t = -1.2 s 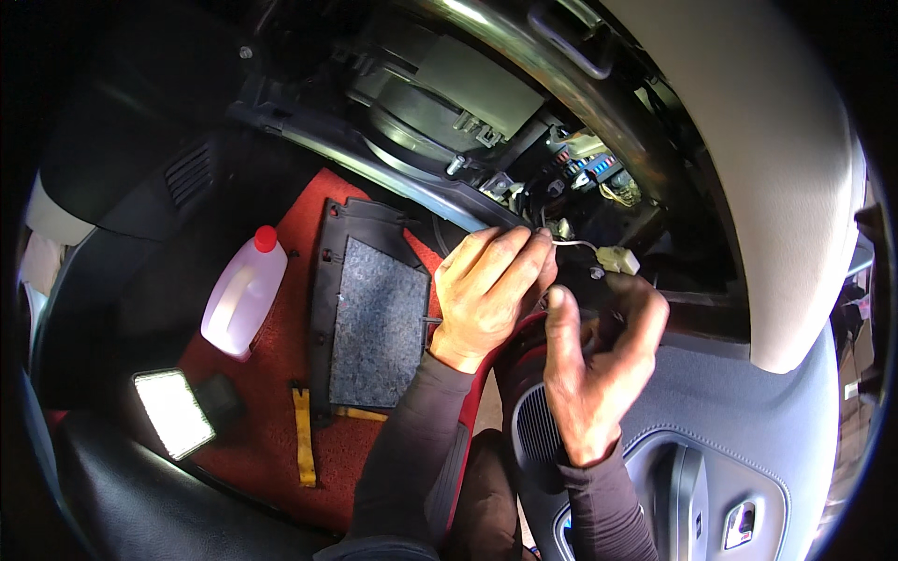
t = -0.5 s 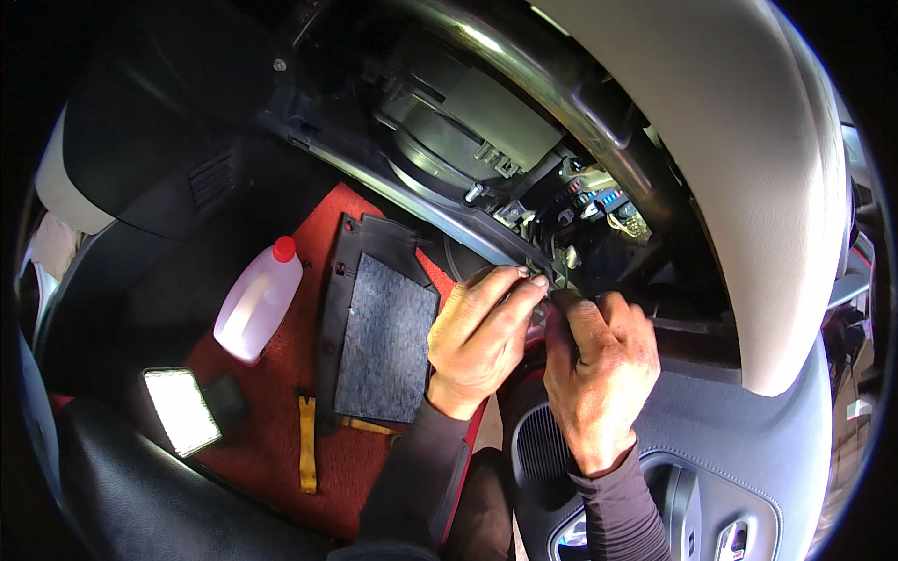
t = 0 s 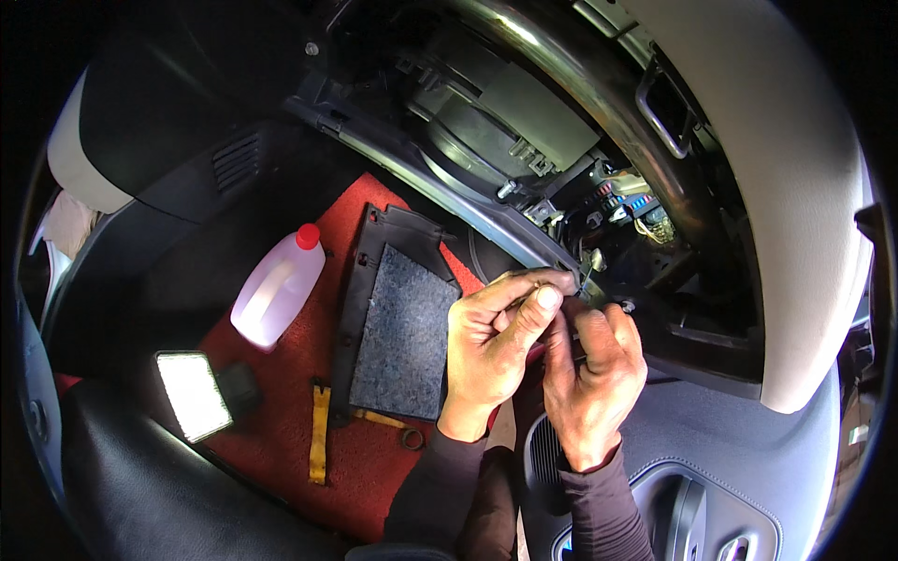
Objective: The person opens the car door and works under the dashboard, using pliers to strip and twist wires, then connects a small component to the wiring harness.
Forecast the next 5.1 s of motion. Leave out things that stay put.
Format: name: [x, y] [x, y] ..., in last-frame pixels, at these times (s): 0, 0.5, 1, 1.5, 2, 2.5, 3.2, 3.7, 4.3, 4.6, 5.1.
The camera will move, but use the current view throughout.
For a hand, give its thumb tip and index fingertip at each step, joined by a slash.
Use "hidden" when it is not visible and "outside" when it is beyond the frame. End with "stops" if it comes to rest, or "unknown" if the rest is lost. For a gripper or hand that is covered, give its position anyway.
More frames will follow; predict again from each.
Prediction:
yellow-handled pliers: hidden [485, 359] [485, 352] [480, 348] [475, 343] [579, 453] [632, 402] [623, 377] [618, 365] [491, 451] hidden
thin white wire: [572, 285] hidden hidden hidden [621, 284] [609, 316] [634, 350] [585, 308] [567, 285] [555, 270] [586, 300]
left hand: [554, 291]/[561, 281] [640, 233]/[648, 263] [624, 240]/[639, 265] [607, 252]/[599, 252] [606, 299]/[620, 271] [594, 323]/[595, 318] [615, 353]/[613, 345] [594, 322]/[559, 324] [580, 321]/[536, 336] [549, 280]/[543, 275] [574, 310]/[571, 293]
right hand: [556, 318]/[566, 310] [430, 441]/[420, 437] [463, 376]/[463, 363] [446, 346]/[442, 338] [461, 366]/[464, 361] [552, 463]/[559, 456] [602, 428]/[625, 416] [587, 406]/[602, 399] [592, 399]/[616, 381] [483, 463]/[490, 447] [607, 329]/[612, 305]

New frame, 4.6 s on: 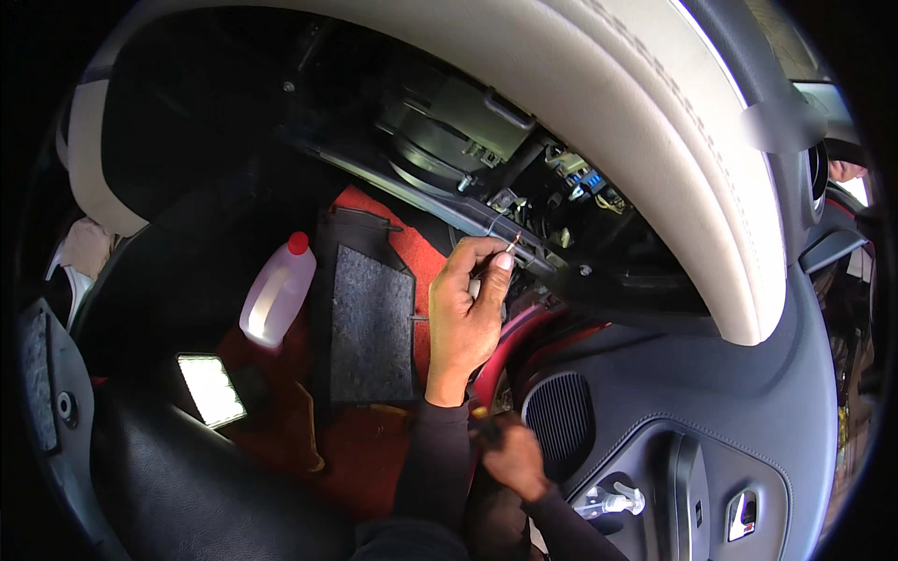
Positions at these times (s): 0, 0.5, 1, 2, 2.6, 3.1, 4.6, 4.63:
thin white wire: [512, 245] [538, 265] [532, 271] [523, 270] [526, 271] [518, 274] [494, 261] [495, 261]
thin black wire: hidden hidden hidden [531, 262] [533, 265] [529, 267] [503, 261] [502, 260]
left hand: [507, 254]/[504, 251] [528, 275]/[525, 261] [515, 277]/[523, 278] [506, 272]/[517, 280] [509, 277]/[523, 280] [503, 281]/[520, 282] [492, 273]/[489, 261] [493, 273]/[490, 261]
right hand: [482, 439]/[486, 423] [559, 287]/[562, 267] [546, 276]/[536, 255] [534, 274]/[529, 259] [532, 279]/[531, 264] [528, 276]/[525, 264] [507, 275]/[507, 251] [507, 275]/[507, 252]

